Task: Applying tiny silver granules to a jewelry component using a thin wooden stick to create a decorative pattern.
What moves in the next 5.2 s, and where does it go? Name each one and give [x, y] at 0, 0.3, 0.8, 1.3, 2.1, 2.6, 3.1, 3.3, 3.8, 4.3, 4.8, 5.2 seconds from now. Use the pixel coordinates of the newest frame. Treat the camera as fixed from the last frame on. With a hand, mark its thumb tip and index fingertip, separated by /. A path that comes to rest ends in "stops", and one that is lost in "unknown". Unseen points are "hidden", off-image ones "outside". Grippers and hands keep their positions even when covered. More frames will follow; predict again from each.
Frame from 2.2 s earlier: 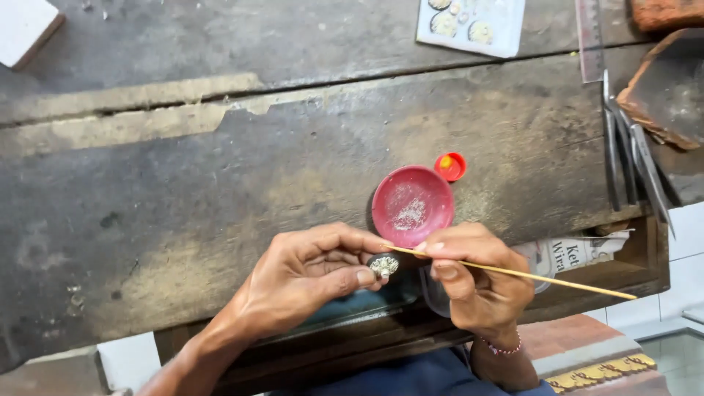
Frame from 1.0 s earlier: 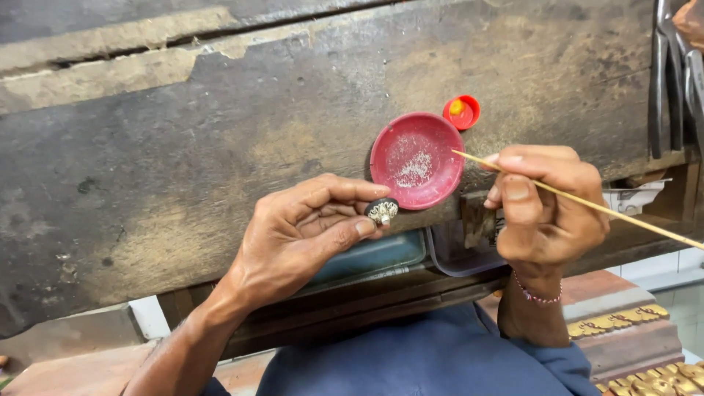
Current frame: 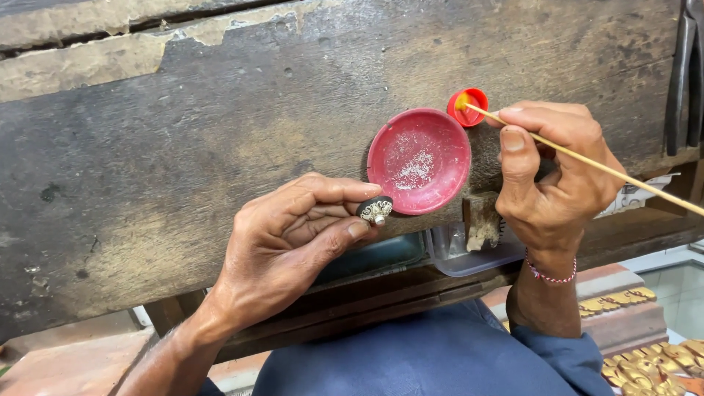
thin wooden stick: [596, 164] [592, 166] [583, 164] [584, 163] [509, 269] [497, 270] [484, 273] [481, 274] [496, 274] stops
dark jewelry piece with silver filigree: [375, 210] [373, 209] [372, 211] [373, 214] [363, 208] [367, 217] [370, 226] [370, 229] [361, 221] stops
left hand: [364, 228]/[375, 193] [363, 228]/[374, 193] [365, 226]/[373, 194] [369, 229]/[373, 199] [360, 227]/[366, 187] [365, 238]/[367, 199] [371, 249]/[380, 199] [371, 252]/[380, 208] [363, 248]/[367, 200] stops
right hand: [515, 127]/[513, 115] [512, 127]/[508, 116] [510, 130]/[511, 121] [520, 130]/[518, 121] [449, 238]/[450, 223] [448, 245]/[452, 222] [438, 254]/[445, 233] [435, 255]/[442, 232] [446, 251]/[453, 234] [440, 258]/[446, 237] [440, 253]/[443, 235] [438, 250]/[435, 236]

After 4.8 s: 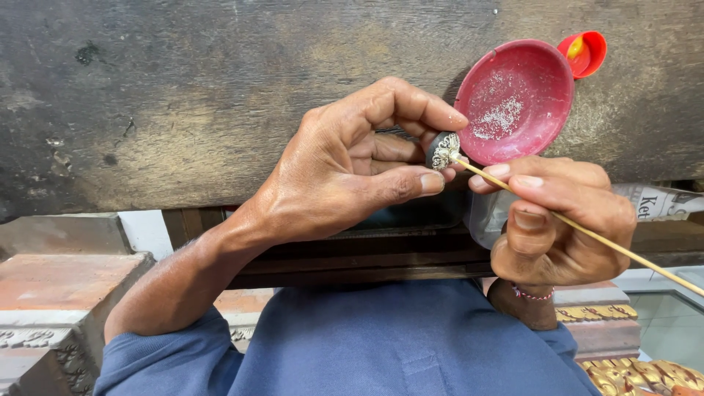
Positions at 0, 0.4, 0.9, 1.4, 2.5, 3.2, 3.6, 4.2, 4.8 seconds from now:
thin wooden stick: [594, 235] [589, 232] [585, 229] [584, 222] [632, 210] [670, 189] [657, 185] [636, 187] [611, 179]
left hand: [441, 186]/[455, 124] [441, 185]/[454, 125] [438, 183]/[455, 125] [439, 182]/[454, 125] [443, 176]/[457, 124] [445, 165]/[460, 119] [442, 169]/[461, 124] stops
right hand: [531, 203]/[532, 187] [527, 200]/[520, 187] [525, 196]/[517, 183] [530, 195]/[516, 181] [581, 182]/[575, 167] [625, 147]/[622, 128] [621, 140]/[632, 115] [610, 137]/[610, 103] [592, 126]/[588, 102]

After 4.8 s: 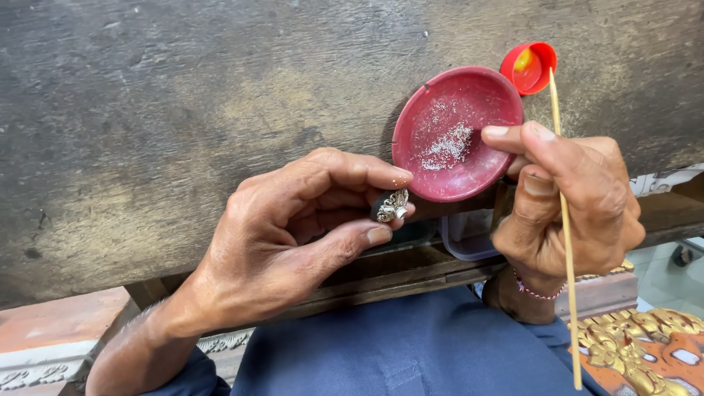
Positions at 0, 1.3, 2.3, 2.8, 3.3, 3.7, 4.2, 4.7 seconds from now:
thin wooden stick: [567, 225] [545, 204] [493, 190] [563, 238] [563, 221] [569, 241] [542, 265] [531, 254]
left hand: [383, 233]/[402, 183] [383, 237]/[403, 186] [383, 235]/[404, 186] [384, 233]/[407, 183] [386, 231]/[408, 182] [393, 247]/[411, 194] [393, 246]/[413, 190] [385, 242]/[407, 188]
right hand: [542, 166]/[536, 137] [529, 157]/[512, 139] [491, 143]/[441, 119] [544, 160]/[524, 161] [557, 146]/[524, 139] [533, 195]/[524, 148] [518, 201]/[495, 168] [510, 196]/[474, 168]

